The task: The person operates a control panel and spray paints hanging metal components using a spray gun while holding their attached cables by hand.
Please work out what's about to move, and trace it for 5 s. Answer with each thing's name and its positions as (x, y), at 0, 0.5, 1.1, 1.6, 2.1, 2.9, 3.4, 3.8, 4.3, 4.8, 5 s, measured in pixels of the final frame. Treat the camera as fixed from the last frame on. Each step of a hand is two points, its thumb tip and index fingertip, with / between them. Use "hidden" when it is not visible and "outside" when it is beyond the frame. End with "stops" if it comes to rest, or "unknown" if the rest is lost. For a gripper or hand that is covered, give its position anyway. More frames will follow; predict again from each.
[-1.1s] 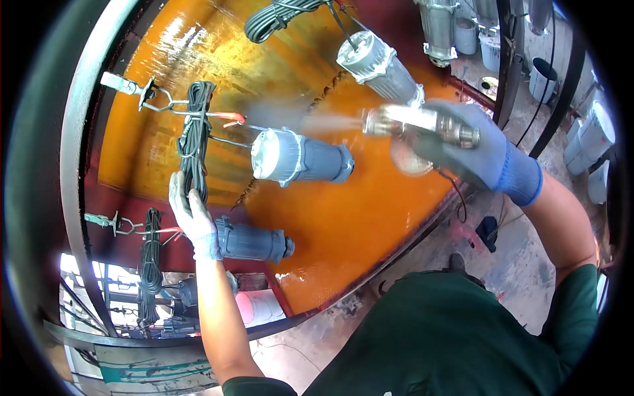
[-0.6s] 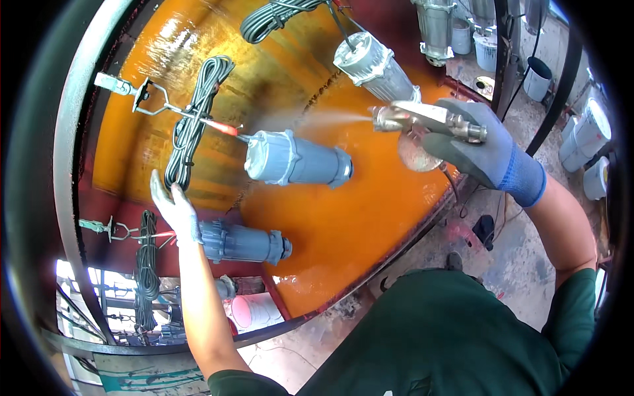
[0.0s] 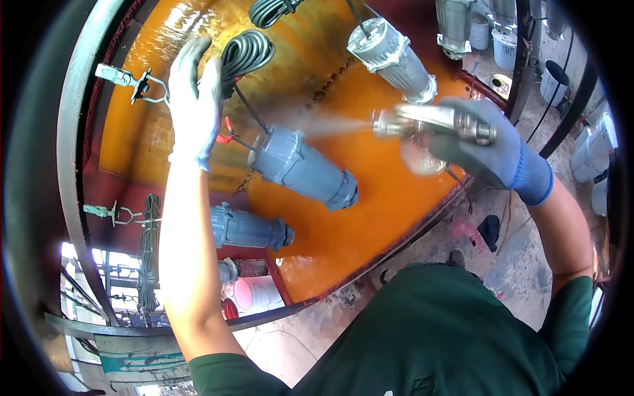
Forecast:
silver spray gun: (426, 122) (433, 107) (441, 118) (441, 81) (458, 113) (354, 91) (311, 54) (238, 83) (336, 126) (414, 101) (413, 159)
blue-grey metal pump: (302, 168) (300, 153) (300, 146) (296, 151) (298, 146) (287, 155) (279, 159) (285, 153) (303, 151) stops
coiled black cable: (238, 59) (235, 90) (216, 109) (217, 108) (217, 115) (201, 149) (194, 151) (195, 134) (204, 115) (207, 101) (207, 100)
left hand: (216, 64)/(208, 42) (207, 89)/(215, 72) (173, 173)/(172, 154) (170, 182)/(164, 168) (174, 173)/(161, 161) (191, 171)/(191, 152) (193, 177)/(189, 161) (180, 174)/(180, 161) (186, 162)/(180, 152) (180, 155)/(176, 142) (178, 155)/(174, 142)
right hand: (438, 157)/(429, 130) (439, 143)/(436, 125) (446, 144)/(446, 131) (450, 123)/(443, 89) (475, 130)/(457, 98) (378, 117)/(339, 85) (331, 99)/(319, 65) (250, 120)/(262, 79) (344, 143)/(352, 117) (426, 140)/(421, 116) (430, 187)/(419, 150)

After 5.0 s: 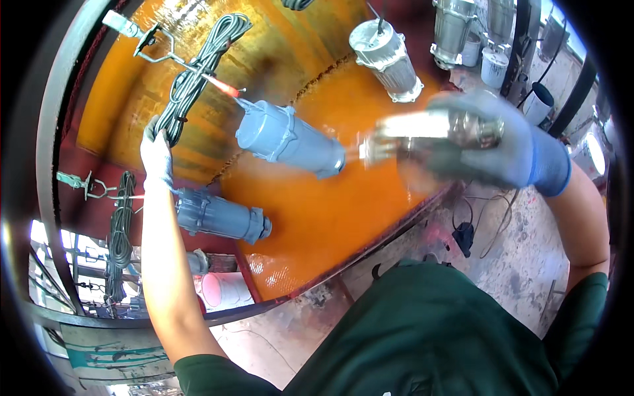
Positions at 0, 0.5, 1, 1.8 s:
silver spray gun: (424, 134) (435, 119) (424, 82) (361, 80)
blue-grey metal pump: (288, 140) (292, 140) (292, 139) (267, 140)
coiled black cable: (199, 76) (210, 61) (233, 40) (232, 63)
left hand: (161, 130)/(158, 117) (172, 113)/(168, 104) (181, 82)/(166, 64) (151, 84)/(170, 65)
right hand: (440, 160)/(429, 127) (448, 152)/(437, 132) (432, 100)/(418, 81) (378, 111)/(393, 99)

